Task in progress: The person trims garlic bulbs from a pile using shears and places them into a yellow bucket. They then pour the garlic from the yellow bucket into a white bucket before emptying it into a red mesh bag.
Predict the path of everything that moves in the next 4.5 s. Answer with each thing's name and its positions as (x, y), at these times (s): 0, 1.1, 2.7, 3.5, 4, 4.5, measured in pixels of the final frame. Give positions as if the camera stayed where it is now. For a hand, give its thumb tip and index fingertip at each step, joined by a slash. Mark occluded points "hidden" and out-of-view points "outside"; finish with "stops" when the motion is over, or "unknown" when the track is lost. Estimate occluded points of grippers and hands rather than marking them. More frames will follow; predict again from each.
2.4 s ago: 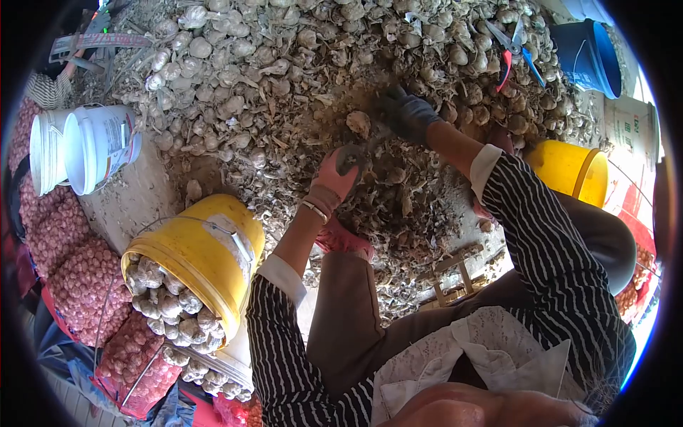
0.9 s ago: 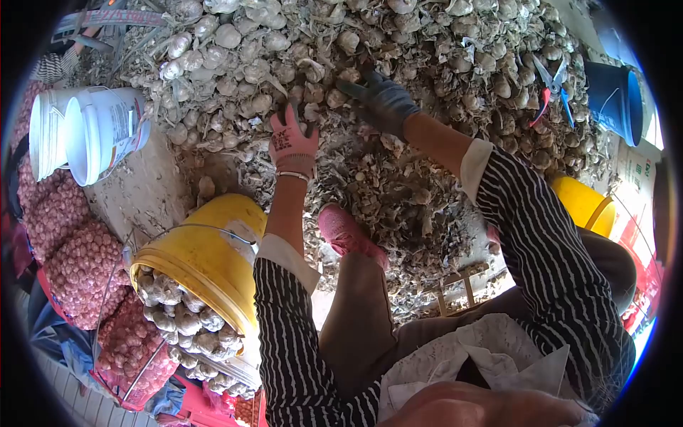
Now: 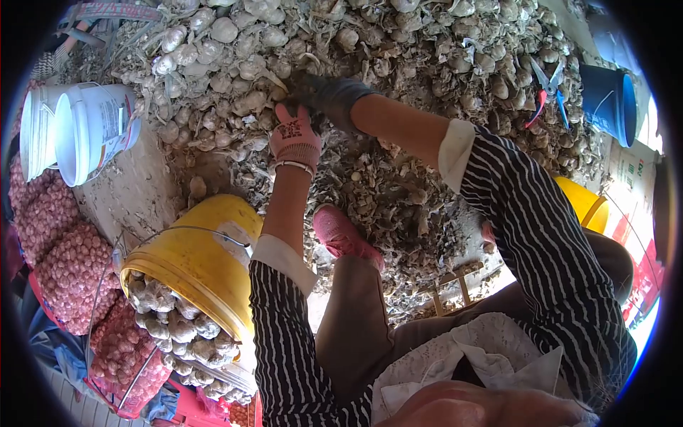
handful of garlic scraps: hidden hidden (371, 119) (533, 199) (620, 299) hidden
left hand: (310, 135)/(294, 108) (327, 99)/(310, 65) (366, 136)/(372, 112) (556, 187)/(568, 156) (629, 313)/(634, 286) (285, 336)/(284, 326)
right hand: (327, 114)/(301, 100) (371, 91)/(360, 64) (372, 113)/(376, 97) (580, 164)/(575, 116) (635, 289)/(638, 272) (532, 267)/(535, 250)

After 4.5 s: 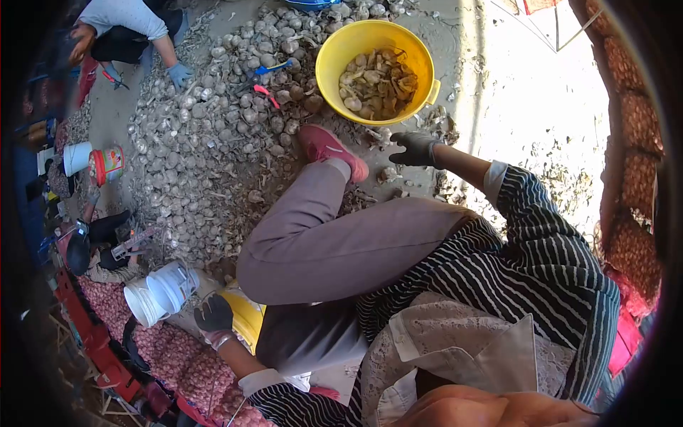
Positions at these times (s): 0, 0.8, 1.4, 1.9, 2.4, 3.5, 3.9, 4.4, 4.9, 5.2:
left hand: (216, 301)/(212, 295) (299, 333)/(299, 325) (275, 276)/(278, 271) (246, 228)/(231, 227) (301, 276)/(300, 277) (223, 245)/(222, 256) (248, 233)/(234, 233) (237, 226)/(222, 227) (220, 228)/(214, 228) (223, 234)/(219, 235)
right hand: (390, 155)/(389, 138) (401, 176)/(394, 172) (190, 177)/(179, 173) (208, 204)/(196, 195) (278, 226)/(272, 226) (228, 238)/(225, 239) (218, 217)/(216, 220) (220, 215)/(213, 219) (215, 223)/(216, 224) (221, 229)/(219, 225)

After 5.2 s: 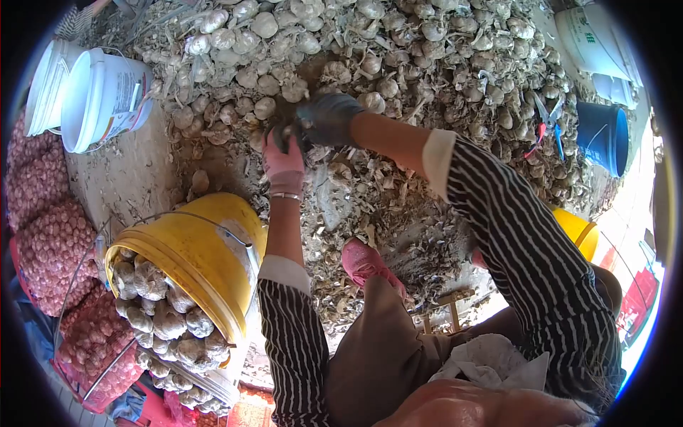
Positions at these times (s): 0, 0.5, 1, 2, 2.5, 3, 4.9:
left hand: (297, 134)/(282, 123) (412, 202)/(415, 188) (398, 210)/(387, 199) (413, 196)/(406, 161) (420, 149)/(416, 113) (391, 169)/(382, 139) (417, 171)/(422, 169)
right hand: (315, 131)/(310, 118) (462, 201)/(449, 178) (589, 265)/(601, 241) (468, 131)/(464, 110) (473, 141)/(472, 116) (471, 146)/(472, 118) (518, 166)/(523, 156)

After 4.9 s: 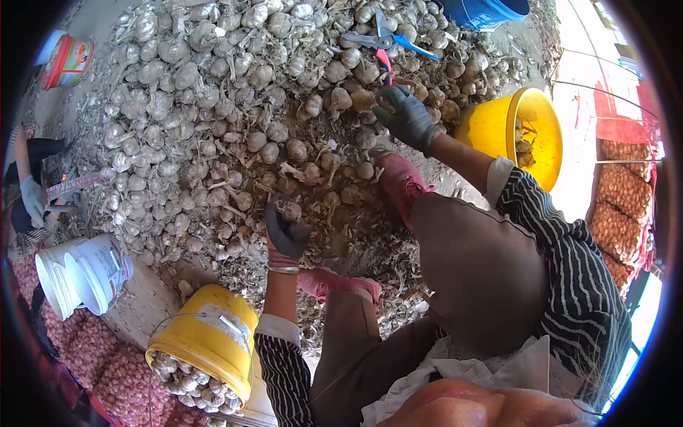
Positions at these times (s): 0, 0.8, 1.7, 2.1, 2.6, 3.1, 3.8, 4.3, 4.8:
shears with red and blue handles: (384, 44) (384, 44) (384, 44) (384, 44) (384, 44) (384, 44) (387, 59) (383, 48) (466, 74)
small garlic bulb: (291, 212) (302, 222) (299, 202) (298, 194) (293, 184) (408, 135) hidden hidden hidden
left hand: (275, 203)/(284, 196) (291, 208)/(302, 201) (306, 193)/(292, 177) (291, 188)/(291, 179) (291, 175)/(292, 167) (332, 156)/(383, 128) (311, 253)/(307, 249) (293, 221)/(273, 205) (235, 328)/(233, 319)
right hand: (371, 115)/(371, 102) (346, 141)/(331, 128) (311, 120)/(305, 114) (324, 115)/(309, 108) (298, 131)/(292, 120) (393, 161)/(368, 134) (379, 89)/(388, 50) (391, 66)/(397, 37) (464, 86)/(454, 60)

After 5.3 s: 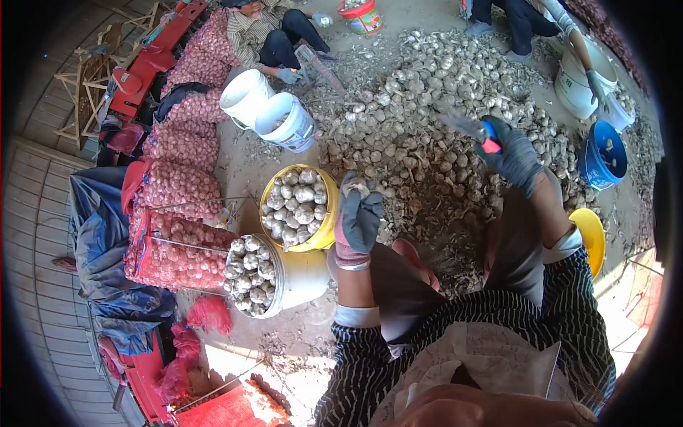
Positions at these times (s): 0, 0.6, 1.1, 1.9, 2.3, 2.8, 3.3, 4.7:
shears with red and blue handles: (477, 130) (467, 249) (475, 231) (466, 256) (475, 239) (470, 244) (465, 238) (455, 264)
garlic bulb: (356, 190) (434, 246) (439, 247) (436, 257) (292, 217) hidden hidden hidden
garlic bulb: hidden hidden hidden hidden hidden (407, 185) (406, 193) (433, 256)
left hand: (356, 195)/(354, 176) (442, 252)/(436, 241) (447, 250)/(445, 244) (427, 255)/(432, 249) (281, 209)/(276, 211) (414, 185)/(399, 180) (412, 194)/(406, 189) (439, 258)/(433, 247)
right hand: (483, 149)/(485, 123) (478, 263)/(483, 224) (485, 246)/(489, 237) (466, 261)/(466, 263) (469, 241)/(469, 254) (467, 247)/(469, 248) (468, 248)/(475, 239) (457, 277)/(458, 260)

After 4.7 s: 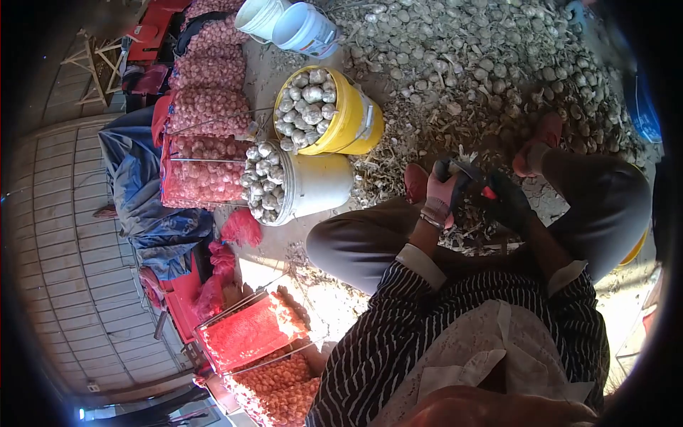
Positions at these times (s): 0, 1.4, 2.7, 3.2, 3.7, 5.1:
shears with red and blue handles: (480, 184) (494, 157) (490, 183) (495, 168) (483, 184) (511, 159)
garlic bulb: hidden hidden (453, 157) (443, 161) (448, 177) hidden
left hand: (460, 172)/(455, 158) (441, 120)/(433, 112) (450, 166)/(449, 159) (449, 166)/(446, 152) (459, 183)/(451, 168) (480, 111)/(475, 92)
right hand: (479, 199)/(483, 178) (488, 171)/(489, 180) (491, 204)/(498, 185) (492, 189)/(500, 172) (490, 198)/(494, 183) (500, 161)/(495, 171)

